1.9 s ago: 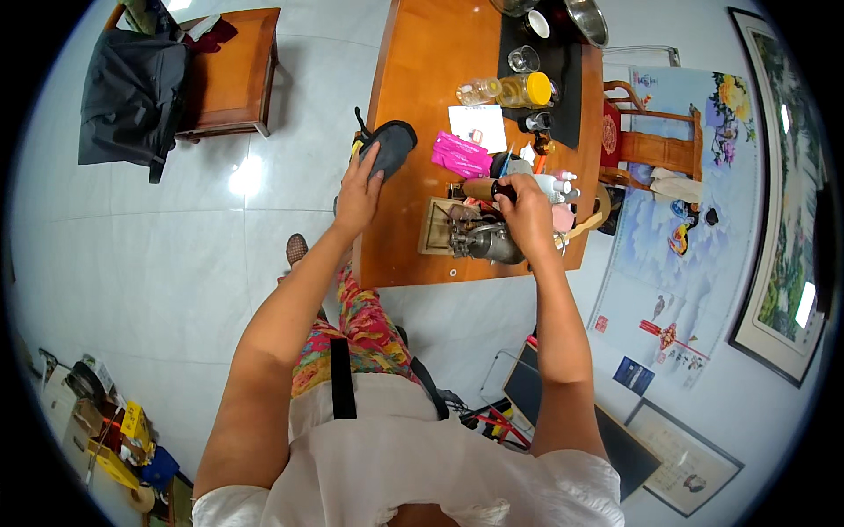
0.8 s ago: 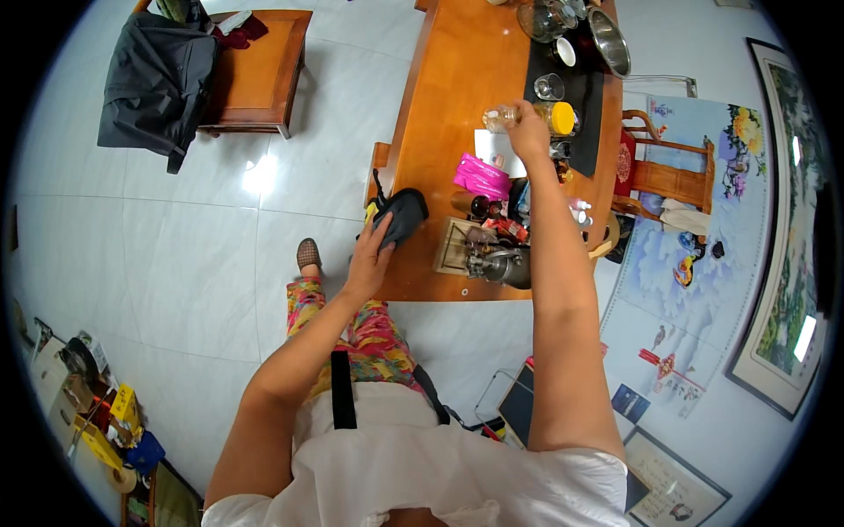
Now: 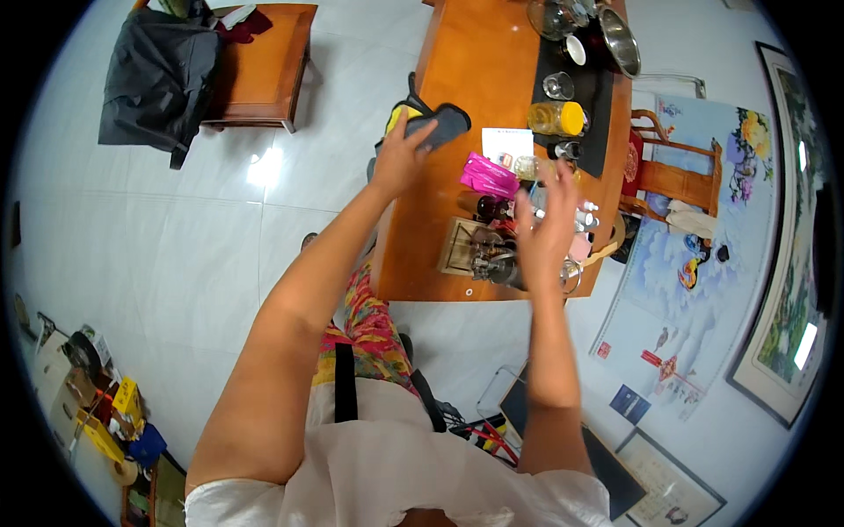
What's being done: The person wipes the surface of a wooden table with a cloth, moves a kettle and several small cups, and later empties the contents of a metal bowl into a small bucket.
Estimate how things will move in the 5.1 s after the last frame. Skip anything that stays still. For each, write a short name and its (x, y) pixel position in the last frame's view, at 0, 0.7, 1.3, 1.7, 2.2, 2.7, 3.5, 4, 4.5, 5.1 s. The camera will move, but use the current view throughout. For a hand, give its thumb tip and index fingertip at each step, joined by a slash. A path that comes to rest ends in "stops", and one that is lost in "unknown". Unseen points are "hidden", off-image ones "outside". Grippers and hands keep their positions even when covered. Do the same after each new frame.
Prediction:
gray and yellow cloth: (429, 125) (407, 218) (451, 119) (459, 85) (502, 52) (460, 79) (449, 100) (510, 68) (470, 79) (493, 16)
left hand: (425, 148)/(434, 120) (352, 196)/(376, 195) (333, 204)/(343, 198) (324, 172)/(330, 173) (303, 97)/(309, 104) (327, 109)/(333, 117) (293, 72)/(299, 82) (369, 47)/(369, 46) outside outside
right hand: (520, 193)/(540, 166) (385, 237)/(390, 213) (438, 112)/(462, 104) (417, 88)/(463, 77) (467, 57)/(499, 44) (429, 100)/(431, 79) (413, 113)/(450, 89) (489, 55)/(518, 58) (432, 84)/(468, 71) (462, 22)/(490, 7)

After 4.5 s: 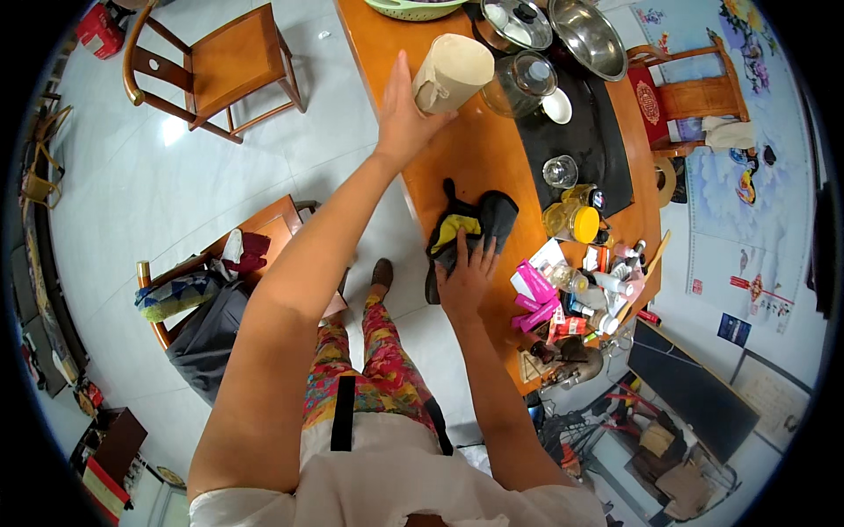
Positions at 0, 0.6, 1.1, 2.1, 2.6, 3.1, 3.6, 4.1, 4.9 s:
gray and yellow cloth: (468, 231) (446, 139) (402, 68) (440, 210) (369, 79) (422, 217) (443, 277) (465, 333) (485, 385)
cream plastic pitcher: (451, 74) (381, 100) (313, 241) (477, 85) (462, 91) stops
left hand: (456, 110)/(402, 48) (401, 123)/(347, 68) (330, 257)/(269, 216) (495, 102)/(474, 50) (439, 120)/(402, 74) (304, 277)/(290, 261) (310, 304)/(301, 286) (324, 326)/(320, 310) (482, 362)/(490, 347)
right hand: (439, 257)/(462, 225) (423, 170)/(437, 132) (383, 96)/(392, 64) (419, 247)/(419, 213) (369, 118)/(367, 96) (424, 256)/(424, 235) (455, 307)/(448, 290) (465, 354)/(462, 343) (473, 394)/(499, 386)

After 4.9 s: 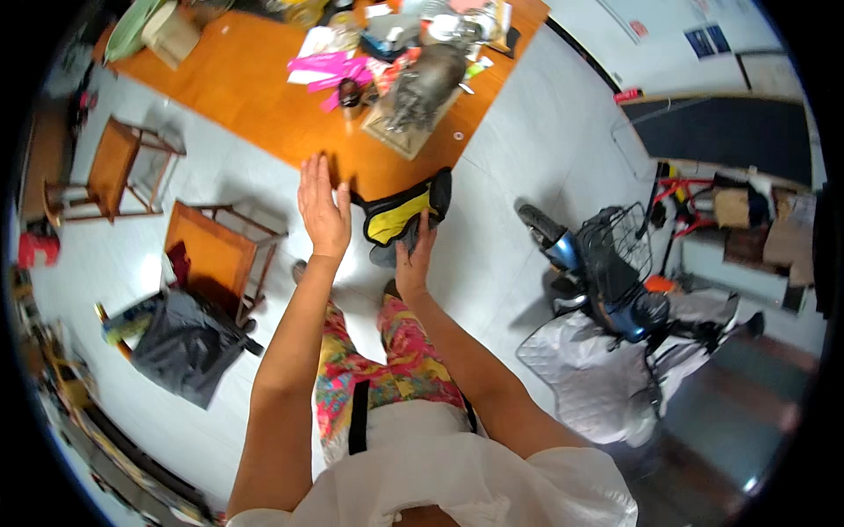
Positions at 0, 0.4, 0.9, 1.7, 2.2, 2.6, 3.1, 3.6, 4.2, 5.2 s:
gray and yellow cloth: (406, 216) (415, 200) (425, 208) (386, 220) (349, 129) (349, 192) (318, 193) (342, 130) (350, 122) (332, 136)
left hand: (342, 179)/(323, 153) (341, 149)/(322, 122) (348, 162)/(333, 133) (381, 190)/(367, 174) (349, 215)/(334, 195) (332, 196)/(344, 195) (303, 192)/(318, 180) (333, 114)/(337, 97) (357, 123)/(352, 120) (357, 141)/(345, 132)
right hand: (401, 237)/(426, 207) (442, 184)/(436, 176) (444, 193)/(434, 182) (377, 165)/(390, 144) (353, 136)/(372, 125) (349, 185)/(356, 167) (348, 242)/(333, 232) (363, 223)/(357, 175) (371, 228)/(376, 188) (360, 224)/(363, 190)

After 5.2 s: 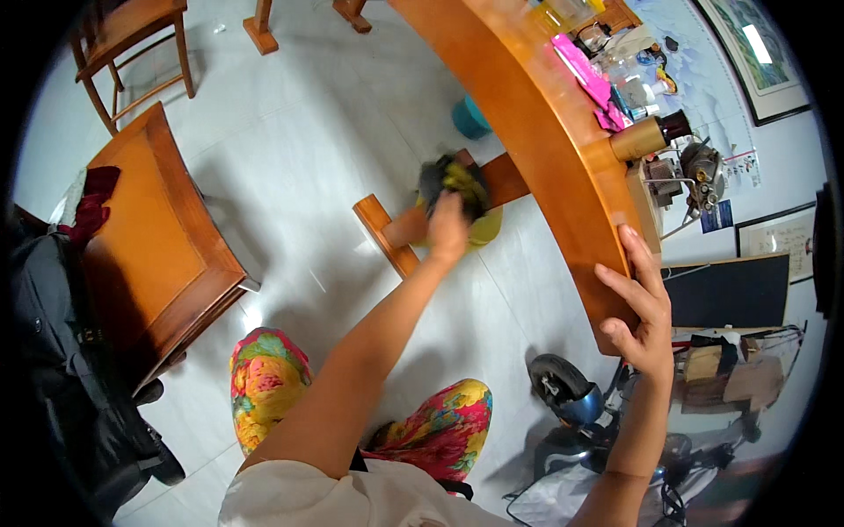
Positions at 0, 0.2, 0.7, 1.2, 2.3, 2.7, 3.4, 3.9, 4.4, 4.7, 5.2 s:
gray and yellow cloth: (454, 186) (454, 223) (562, 283) (418, 11) (577, 193) (497, 59) (582, 211) (477, 35) (572, 187) (454, 11) (593, 235)
left hand: (482, 212)/(474, 192) (447, 202)/(446, 191) (556, 255)/(561, 238) (450, 13)/outside (576, 251)/(604, 211) (507, 71)/(490, 15) (604, 224)/(564, 182) (512, 47)/(505, 15) (578, 236)/(582, 188) (466, 3)/outside (594, 237)/(609, 197)
right hand: (610, 323)/(611, 272) (614, 323)/(615, 275) (608, 325)/(613, 274) (609, 322)/(617, 265) (612, 315)/(622, 270) (622, 320)/(628, 277) (637, 315)/(638, 257) (634, 313)/(654, 251) (686, 307)/(693, 238) (671, 302)/(687, 240) (671, 296)/(699, 254)

